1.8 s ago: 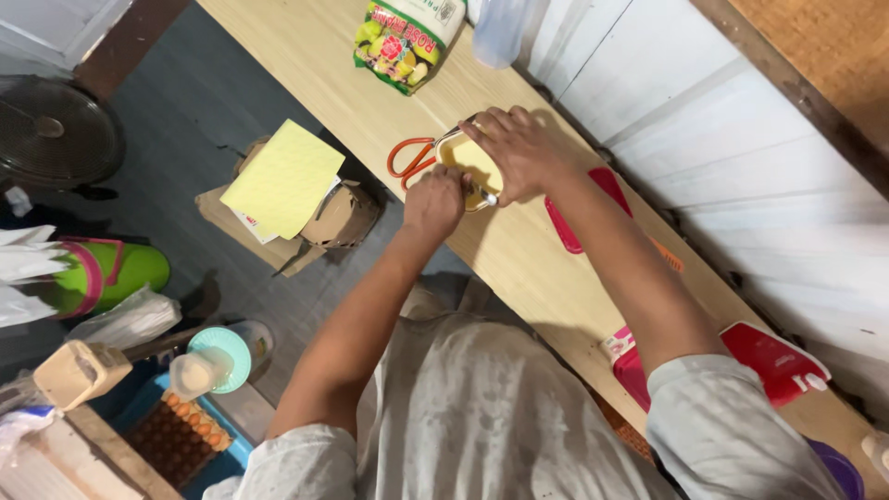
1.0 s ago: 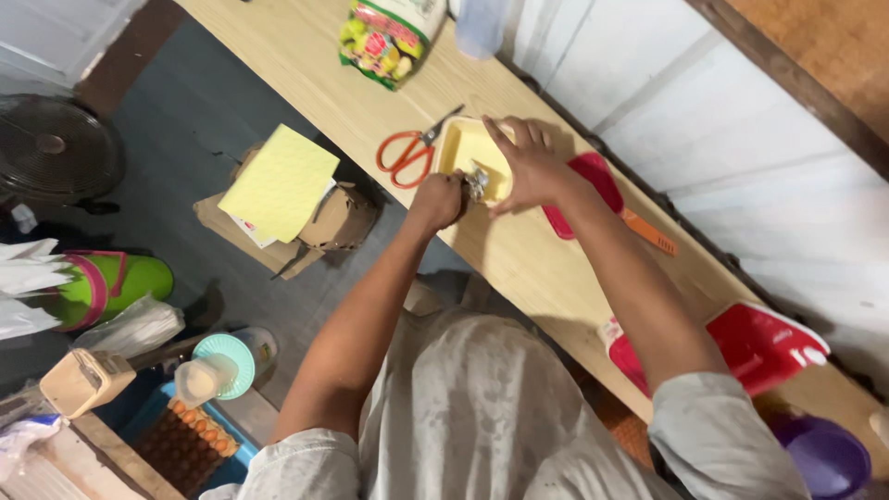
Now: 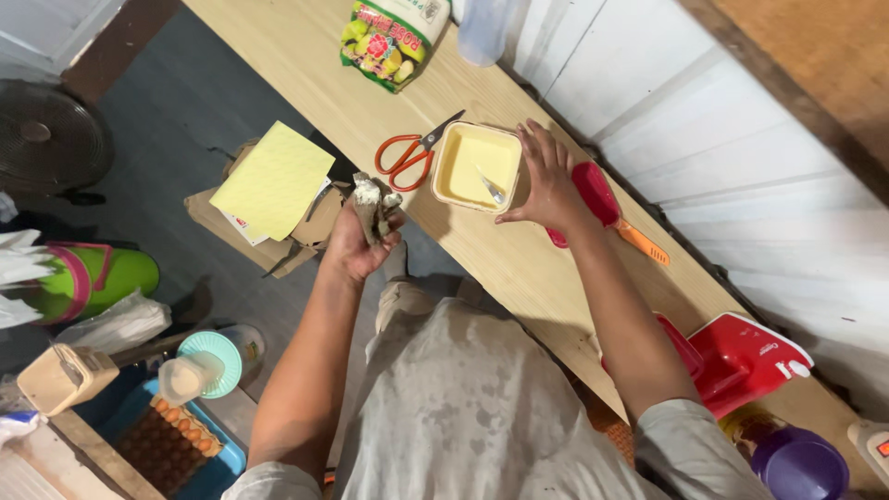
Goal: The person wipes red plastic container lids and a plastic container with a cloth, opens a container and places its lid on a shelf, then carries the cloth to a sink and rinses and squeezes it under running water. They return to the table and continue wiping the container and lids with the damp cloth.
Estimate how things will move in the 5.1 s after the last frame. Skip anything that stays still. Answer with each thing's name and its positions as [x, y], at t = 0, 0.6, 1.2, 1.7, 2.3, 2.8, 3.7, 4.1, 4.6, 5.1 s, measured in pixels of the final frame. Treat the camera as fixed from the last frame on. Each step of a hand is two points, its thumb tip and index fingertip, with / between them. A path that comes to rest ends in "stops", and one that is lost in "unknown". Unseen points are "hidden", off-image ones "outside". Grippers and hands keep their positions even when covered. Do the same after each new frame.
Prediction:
grey-brown cloth: [371, 207] [385, 224] [360, 210] [370, 203] [408, 164] [457, 221] outside outside outside outside
metal spoon: [490, 187] [479, 182] [517, 144] [517, 144] [526, 151] [524, 152] hidden hidden hidden hidden
left hand: [368, 187]/[382, 196] [369, 200]/[391, 208] [342, 185]/[365, 192] [355, 176]/[377, 186] [388, 135]/[416, 138] [455, 190]/[479, 195] outside outside outside outside
right hand: [499, 225]/[521, 129] [499, 201]/[512, 187] [551, 154]/[558, 153] [553, 147]/[552, 149] [549, 159]/[558, 146] [560, 278]/[577, 265] outside outside outside outside

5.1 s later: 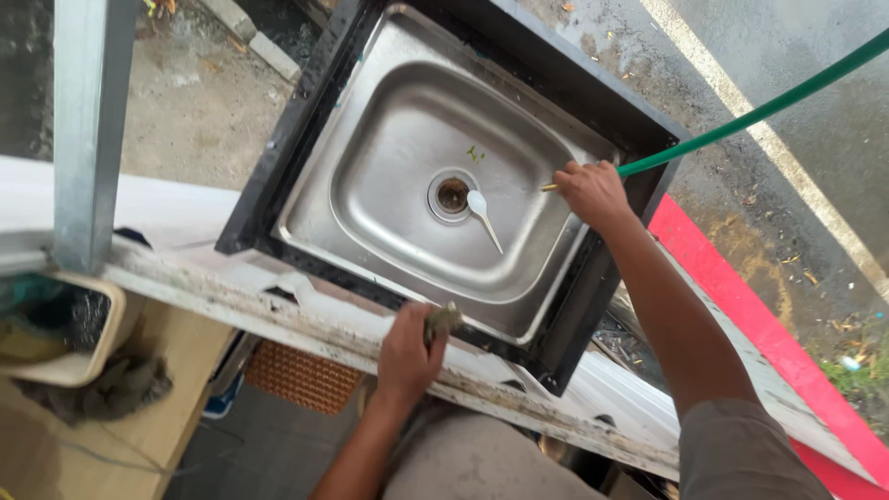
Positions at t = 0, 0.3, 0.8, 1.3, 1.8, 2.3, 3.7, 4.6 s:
grey-brown cloth: [442, 321] [468, 237] [523, 227] [512, 238] [508, 240] [514, 238] [498, 222] [503, 220]
green hose with brass nozzle: [736, 125] [750, 133] [758, 137] [743, 133] [752, 132] [743, 140] stops
left hand: [443, 326]/[434, 307] [458, 226]/[460, 219] [547, 229]/[536, 214] [540, 211]/[538, 238] [527, 202]/[531, 222] [531, 211]/[533, 234] [489, 197]/[502, 211] [502, 208]/[498, 196]
right hand: [561, 189]/[565, 189] [545, 226]/[552, 225] [543, 238]/[547, 208] [548, 247]/[565, 212] [546, 247]/[559, 212] [545, 238]/[560, 212] [536, 222]/[547, 216] [537, 224]/[549, 217]

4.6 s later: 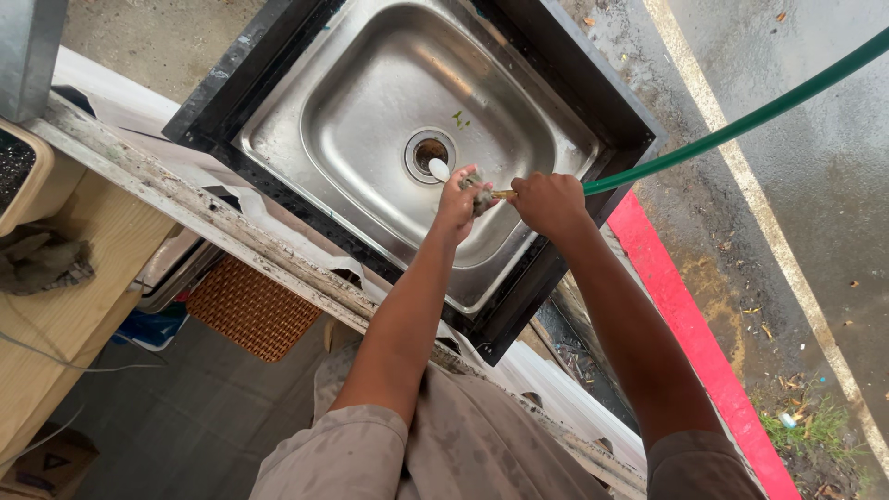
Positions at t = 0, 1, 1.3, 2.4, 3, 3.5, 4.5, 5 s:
grey-brown cloth: [478, 194] [487, 186] [493, 196] [485, 198] [483, 194] [495, 216] [534, 236] [502, 203]
green hose with brass nozzle: [715, 137] [685, 126] [681, 129] [657, 139] [668, 132] [662, 141] [665, 141] [665, 124]
left hand: [478, 181]/[477, 169] [498, 172]/[498, 182] [508, 198]/[506, 183] [476, 175]/[482, 184] [482, 176]/[477, 176] [493, 185]/[501, 195] [524, 225]/[517, 211] [514, 201]/[509, 186]
right hand: [508, 199]/[521, 196] [511, 192]/[556, 175] [519, 163]/[498, 151] [512, 165]/[498, 157] [503, 173]/[486, 164] [516, 170]/[497, 164] [532, 160]/[514, 184] [521, 175]/[506, 153]

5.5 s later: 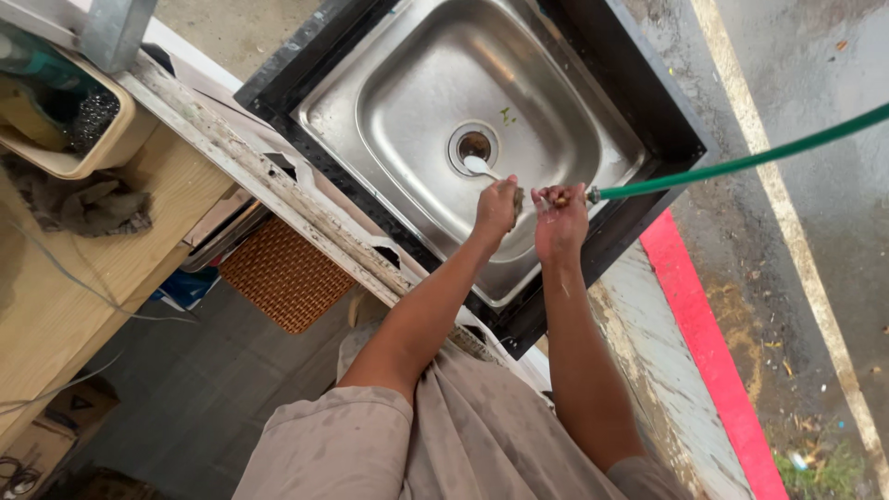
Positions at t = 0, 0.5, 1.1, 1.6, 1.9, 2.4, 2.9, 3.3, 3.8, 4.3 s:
grey-brown cloth: [517, 203] [533, 207] [536, 210] [524, 213] [513, 200] [595, 210] hidden hidden hidden [541, 158]
green hose with brass nozzle: [729, 167] [727, 147] [721, 148] [743, 147] [748, 152] [771, 127] [760, 136] [745, 149] [744, 183] [742, 149]
left hand: [515, 173]/[521, 188] [546, 195]/[543, 201] [543, 210]/[546, 199] [506, 179]/[522, 205] [513, 173]/[501, 161] [637, 179]/[607, 205] [628, 191]/[596, 204] [628, 205]/[605, 197] [630, 217]/[618, 197] [524, 119]/[539, 133]
right hand: [588, 177]/[567, 187] [554, 175]/[543, 172] [555, 174]/[550, 176] [542, 172]/[539, 175] [557, 177]/[565, 170] [545, 221]/[553, 229] [528, 215]/[529, 208] [535, 205]/[540, 189] [558, 190]/[564, 167] [571, 182]/[569, 174]

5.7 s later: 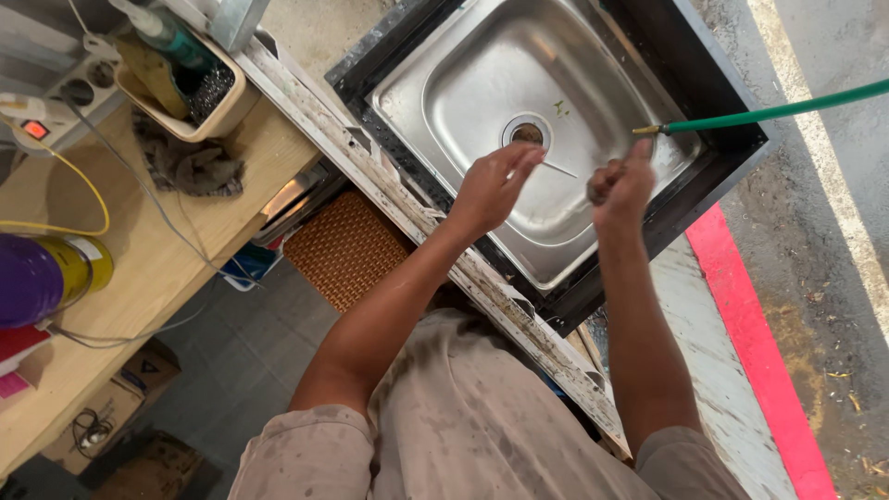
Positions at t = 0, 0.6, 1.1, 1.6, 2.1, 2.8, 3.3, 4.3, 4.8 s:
grey-brown cloth: [604, 185] [592, 187] [314, 294] outside outside outside outside outside outside
left hand: [542, 154]/[546, 155] [504, 248]/[505, 230] [296, 326]/[302, 315] outside outside outside outside outside outside
right hand: [655, 135]/[630, 166] [599, 185]/[598, 152] [331, 283]/[307, 263] [122, 405]/[126, 398] outside outside outside outside outside

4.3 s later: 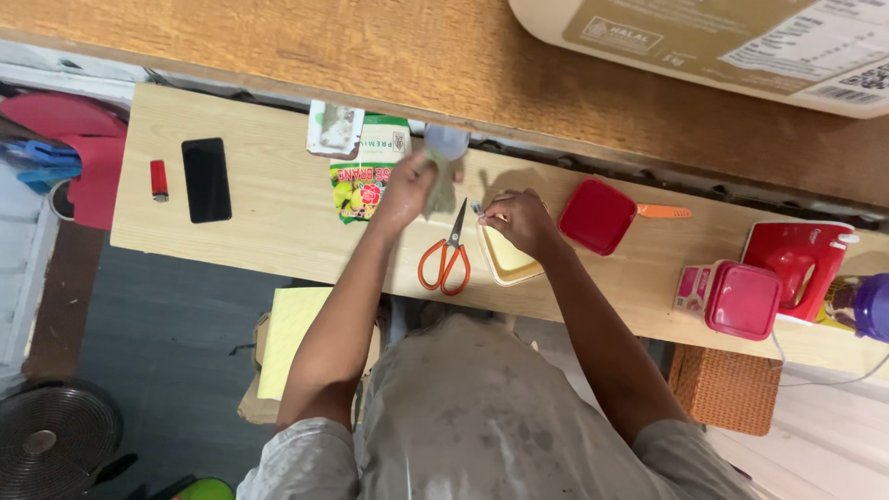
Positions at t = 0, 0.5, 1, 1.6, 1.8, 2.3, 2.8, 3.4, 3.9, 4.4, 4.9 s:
grey-brown cloth: [439, 185] [488, 216] [478, 211] [479, 196] [488, 205] [483, 214] [476, 206] [481, 230] [468, 200] [511, 250] [449, 238]
metal spoon: [479, 211] hidden hidden [482, 218] [482, 221] [483, 229] [480, 226] [481, 224] [481, 223] [478, 221] [474, 219]
left hand: [438, 166]/[444, 160] [483, 219]/[476, 205] [475, 214]/[472, 206] [474, 198]/[470, 176] [493, 218]/[476, 205] [481, 211]/[473, 209] [482, 210]/[469, 204] [476, 231]/[478, 220] [481, 198]/[471, 194] [495, 278]/[502, 252] [446, 277]/[432, 232]
right hand: [480, 223]/[485, 220] [498, 222]/[496, 218] [484, 225]/[491, 222] [483, 224]/[484, 222] [486, 224]/[486, 220] [481, 237]/[482, 229] [489, 238]/[488, 235] [482, 244]/[487, 238] [486, 235]/[484, 231] [494, 255]/[486, 234] [469, 240]/[446, 233]

